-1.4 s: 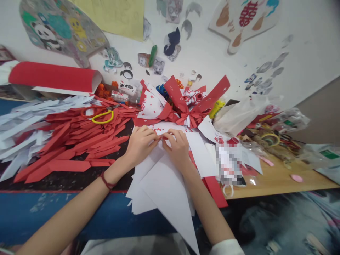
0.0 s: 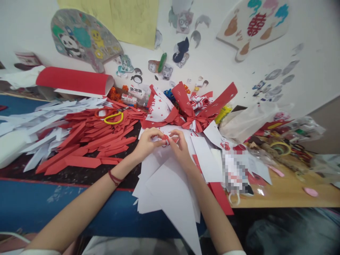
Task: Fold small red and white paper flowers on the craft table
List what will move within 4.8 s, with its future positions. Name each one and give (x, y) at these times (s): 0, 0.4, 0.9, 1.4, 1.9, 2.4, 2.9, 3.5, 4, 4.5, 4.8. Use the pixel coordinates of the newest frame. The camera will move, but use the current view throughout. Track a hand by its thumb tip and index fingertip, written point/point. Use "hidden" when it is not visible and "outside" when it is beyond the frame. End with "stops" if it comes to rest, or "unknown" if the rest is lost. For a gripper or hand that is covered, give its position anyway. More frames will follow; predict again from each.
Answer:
left hand: (168, 140)/(165, 141) (167, 136)/(163, 139) (169, 139)/(166, 136) (165, 138)/(165, 140) (163, 146)/(159, 151) (164, 150)/(162, 152) (166, 141)/(164, 143) (167, 138)/(163, 141) (170, 144)/(170, 140) (168, 139)/(168, 139) (169, 141)/(169, 141)
right hand: (170, 139)/(170, 135) (167, 145)/(164, 137) (168, 141)/(169, 133) (170, 140)/(171, 131) (168, 148)/(167, 150) (170, 151)/(166, 153) (169, 142)/(171, 142) (163, 149)/(165, 142) (162, 148)/(165, 135) (170, 142)/(168, 137) (170, 143)/(168, 139)

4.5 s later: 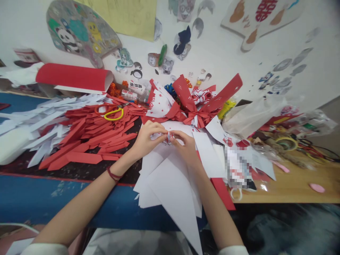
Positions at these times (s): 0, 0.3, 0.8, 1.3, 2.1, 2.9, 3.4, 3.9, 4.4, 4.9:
left hand: (168, 135)/(168, 135) (169, 136)/(169, 137) (169, 136)/(169, 137) (166, 141)/(167, 142) (166, 139)/(166, 139) (168, 131)/(166, 135) (166, 127)/(165, 128) (168, 133)/(166, 135) (166, 138)/(166, 141) (167, 145)/(165, 146)
right hand: (170, 138)/(169, 132) (170, 138)/(168, 135) (171, 137)/(166, 134) (171, 140)/(170, 145) (170, 140)/(169, 140) (164, 145)/(165, 131) (165, 142)/(166, 128) (168, 137)/(169, 127) (172, 140)/(167, 140) (173, 144)/(170, 150)

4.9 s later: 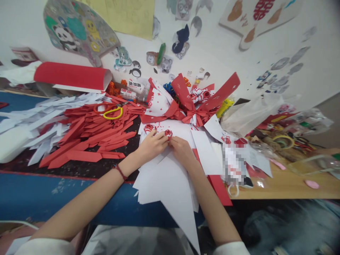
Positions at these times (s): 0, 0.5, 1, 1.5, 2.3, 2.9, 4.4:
left hand: (166, 143)/(165, 145) (167, 140)/(166, 141) (168, 139)/(167, 140) (170, 135)/(168, 136) (168, 133)/(167, 134) stops
right hand: (172, 143)/(169, 148) (175, 141)/(170, 142) (175, 141)/(172, 143) (172, 135)/(172, 138) (164, 142)/(164, 133) (162, 148)/(162, 135) (167, 141)/(167, 128)

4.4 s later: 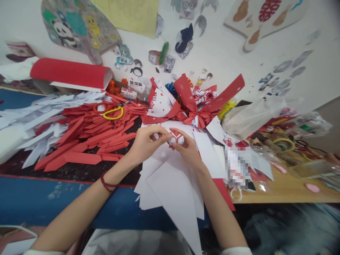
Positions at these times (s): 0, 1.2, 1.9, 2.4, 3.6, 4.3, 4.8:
left hand: (172, 136)/(170, 140) (173, 144)/(169, 144) (169, 144)/(168, 145) (168, 145)/(167, 147) (170, 141)/(170, 140) (169, 142)/(166, 145) (172, 145)/(168, 146)
right hand: (171, 144)/(170, 130) (171, 151)/(170, 131) (168, 147)/(167, 135) (167, 148)/(165, 136) (169, 151)/(168, 132) (168, 149)/(168, 131) (168, 152)/(167, 133)

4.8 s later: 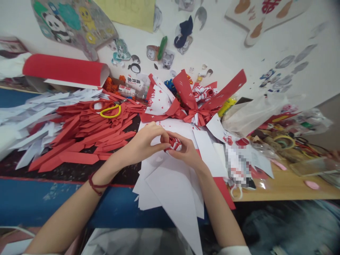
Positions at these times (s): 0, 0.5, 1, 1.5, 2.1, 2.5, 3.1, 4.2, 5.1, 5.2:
small red and white folded paper flower: (174, 144) (173, 144) (173, 142) (174, 141) (172, 145) (173, 142) (176, 138) (178, 133) (176, 135) (176, 135)
left hand: (171, 144)/(167, 145) (170, 148)/(166, 149) (170, 140)/(169, 138) (165, 138)/(169, 140) (171, 139)/(167, 144) (171, 141)/(168, 145) (173, 143)/(172, 141) (170, 135)/(169, 138) stops
right hand: (167, 152)/(166, 132) (167, 153)/(165, 132) (169, 151)/(167, 133) (168, 148)/(167, 130) (167, 153)/(166, 134) (168, 153)/(168, 128) (170, 149)/(174, 130) (174, 141)/(181, 127) (174, 143)/(177, 128) (173, 143)/(176, 128)

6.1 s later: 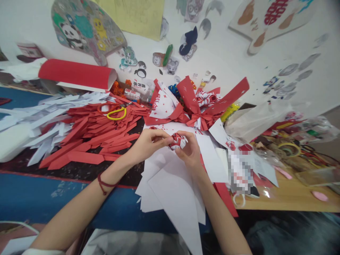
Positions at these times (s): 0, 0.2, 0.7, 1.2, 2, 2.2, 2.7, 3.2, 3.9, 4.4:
small red and white folded paper flower: (178, 141) (178, 142) (178, 141) (178, 141) (178, 142) (178, 142) (179, 142) (176, 145) (174, 144) (173, 146)
right hand: (176, 149)/(179, 134) (176, 150)/(178, 134) (176, 150)/(178, 134) (178, 149)/(178, 133) (177, 151)/(176, 134) (177, 152)/(176, 135) (181, 153)/(178, 134) (183, 152)/(174, 133) (173, 151)/(173, 135) (172, 155)/(172, 136)

